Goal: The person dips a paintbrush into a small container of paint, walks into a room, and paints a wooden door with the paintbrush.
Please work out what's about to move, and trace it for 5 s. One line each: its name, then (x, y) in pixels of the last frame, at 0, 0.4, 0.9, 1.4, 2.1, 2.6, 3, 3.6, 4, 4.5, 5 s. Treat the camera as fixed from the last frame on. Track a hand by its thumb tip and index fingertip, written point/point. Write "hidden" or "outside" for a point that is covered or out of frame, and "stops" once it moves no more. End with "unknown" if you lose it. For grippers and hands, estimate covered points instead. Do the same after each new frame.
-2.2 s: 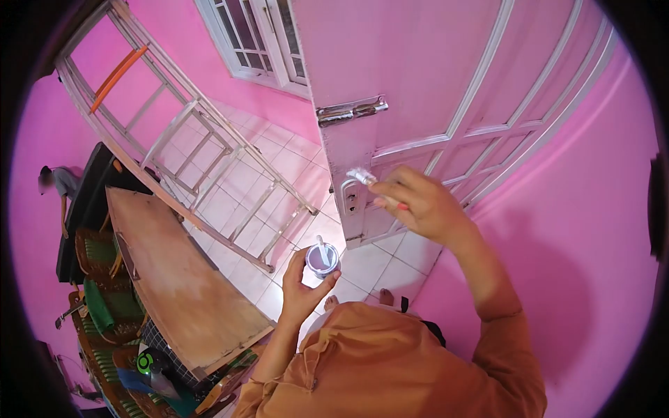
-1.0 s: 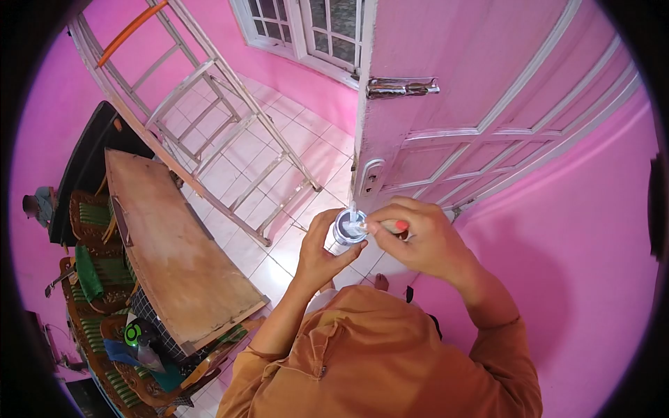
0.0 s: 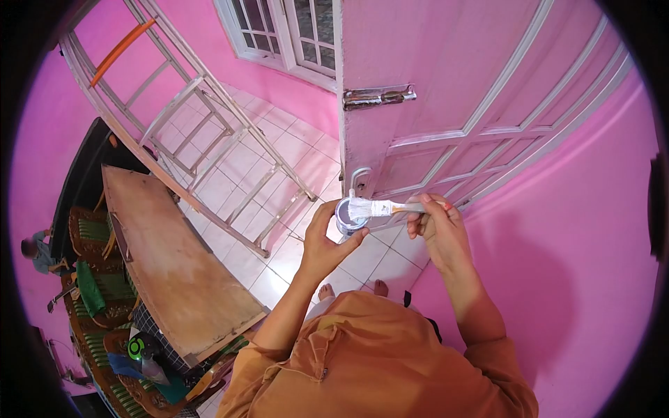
small paintbrush with red-tipped handle: (397, 208) (401, 204) (400, 178) (387, 156) (381, 149) (385, 147) (368, 162) (374, 142) (392, 175) (399, 176) (404, 174)
small paint can with stirring stick: (351, 215) (357, 208) (349, 207) (330, 220) (313, 234) (312, 240) (310, 242) (309, 243) (306, 244) (314, 244) (320, 245)
left hand: (366, 231)/(349, 203) (371, 224)/(352, 196) (363, 222)/(345, 197) (345, 233)/(327, 207) (327, 247)/(309, 223) (325, 254)/(309, 228) (324, 256)/(306, 229) (323, 258)/(305, 230) (319, 259)/(302, 232) (328, 260)/(310, 230) (333, 261)/(315, 230)
right hand: (425, 196)/(413, 200) (424, 204)/(413, 198) (429, 173)/(415, 174) (406, 139)/(396, 148) (377, 145)/(391, 143) (381, 144)/(394, 145) (360, 157)/(375, 161) (374, 139)/(388, 138) (393, 171)/(406, 174) (399, 170)/(412, 175) (403, 171)/(416, 177)

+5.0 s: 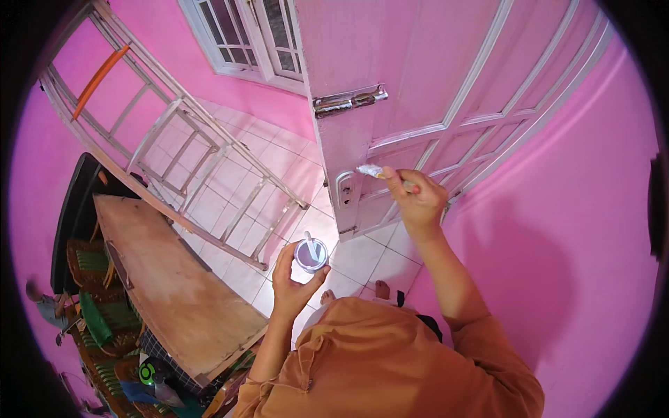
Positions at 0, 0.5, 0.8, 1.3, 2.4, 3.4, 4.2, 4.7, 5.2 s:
small paintbrush with red-tipped handle: (386, 177) (387, 181) (389, 161) (407, 148) (419, 153) (440, 156) (430, 140) (427, 143) (434, 154)
small paint can with stirring stick: (310, 255) (313, 252) (314, 252) (317, 255) (326, 252) hidden (343, 250) (330, 250) (314, 251)
left hand: (326, 269)/(304, 241) (329, 265)/(307, 239) (330, 267)/(307, 237) (333, 271)/(312, 242) (341, 267)/(322, 238) unknown
right hand: (384, 173)/(397, 178) (384, 177)/(399, 181) (386, 158)/(400, 165) (405, 143)/(418, 154) (420, 145)/(428, 158) (443, 146)/(450, 160) (429, 130)/(438, 138) (431, 134)/(431, 142) (428, 155)/(437, 152)

